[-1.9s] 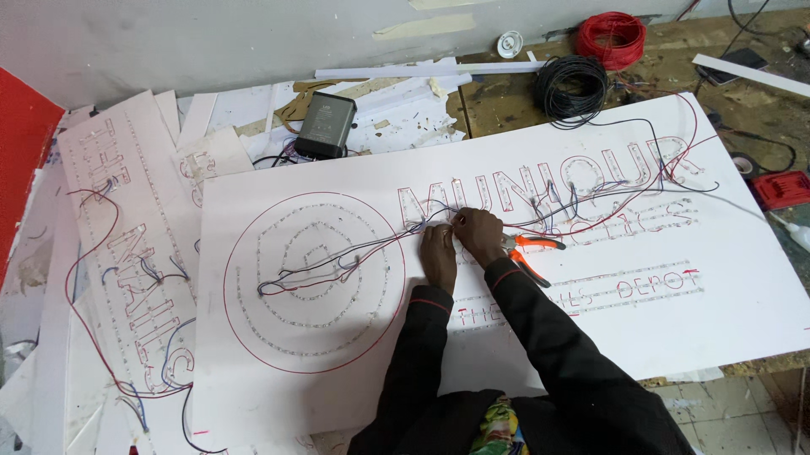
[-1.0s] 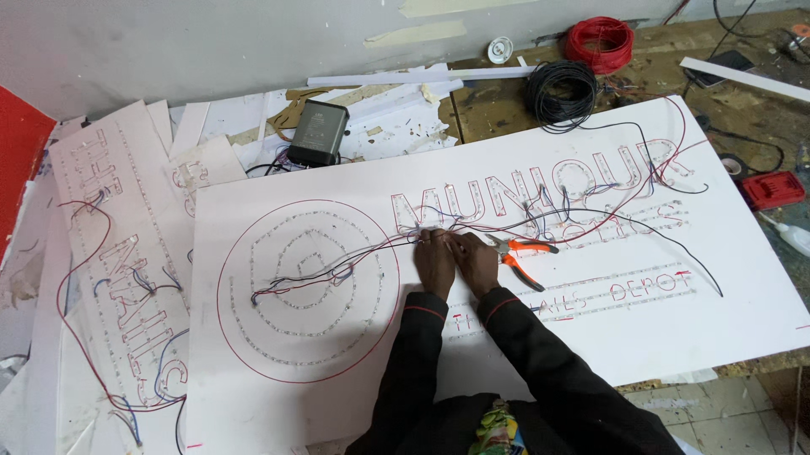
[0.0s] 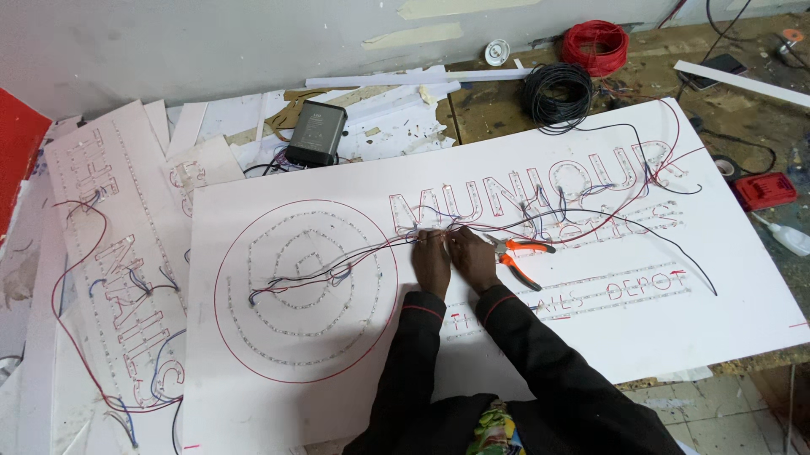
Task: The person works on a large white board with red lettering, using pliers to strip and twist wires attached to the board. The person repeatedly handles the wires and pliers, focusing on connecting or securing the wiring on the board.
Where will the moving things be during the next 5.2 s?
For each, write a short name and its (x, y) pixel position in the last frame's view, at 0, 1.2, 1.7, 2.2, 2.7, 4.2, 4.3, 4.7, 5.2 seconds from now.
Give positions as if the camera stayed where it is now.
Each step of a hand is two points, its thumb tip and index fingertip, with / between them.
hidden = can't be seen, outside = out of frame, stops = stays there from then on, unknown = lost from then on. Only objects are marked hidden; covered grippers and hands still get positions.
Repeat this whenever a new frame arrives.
right hand: (441, 239)/(442, 237) (449, 223)/(445, 218) (445, 237)/(449, 224) (445, 230)/(447, 230) (445, 226)/(449, 229) (443, 226)/(450, 231) (444, 225)/(448, 230) (443, 241)/(451, 227) (442, 236)/(443, 235)

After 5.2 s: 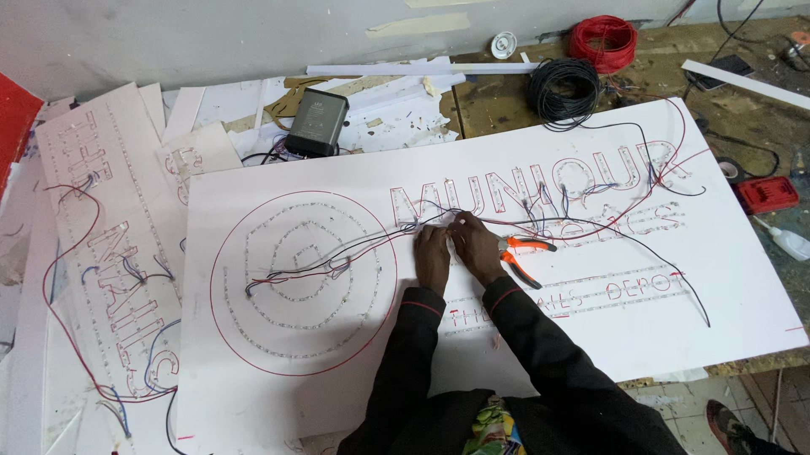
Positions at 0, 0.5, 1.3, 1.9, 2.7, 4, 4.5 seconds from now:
red wire: (499, 225) (499, 225) (499, 225) (499, 225) (499, 225) (499, 225) (466, 209)
left hand: (451, 231)/(452, 228) (458, 233)/(456, 227) (454, 228)/(455, 223) (450, 232)/(453, 227) (451, 232)/(449, 225) (452, 236)/(449, 222) (444, 230)/(435, 212)
right hand: (445, 232)/(446, 231) (448, 225)/(449, 228) (442, 230)/(449, 239) (448, 230)/(448, 231) (454, 219)/(453, 218) (444, 240)/(459, 222) (440, 225)/(434, 226)

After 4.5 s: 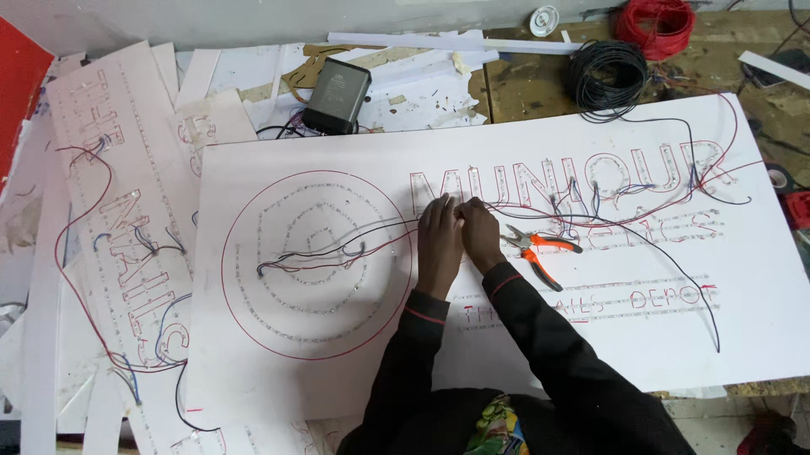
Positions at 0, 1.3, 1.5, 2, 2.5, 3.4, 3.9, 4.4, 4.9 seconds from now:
black wire: (538, 211) (563, 222) stops
red wire: (496, 210) (471, 212) (477, 218) stops
left hand: (465, 224)/(457, 204) (466, 218)/(478, 208) (469, 215)/(477, 211) (477, 219)/(482, 217) (484, 218)/(475, 219) (479, 220)/(477, 218) (471, 220)/(473, 215) (476, 223)/(480, 221) (477, 222)/(479, 218)
right hand: (460, 216)/(454, 217) (461, 208)/(465, 206) (466, 211)/(466, 210) (468, 214)/(471, 214) (465, 217)/(467, 215) (465, 207)/(469, 208) (471, 224)/(475, 221) (470, 216)/(471, 214) (463, 205)/(467, 207)

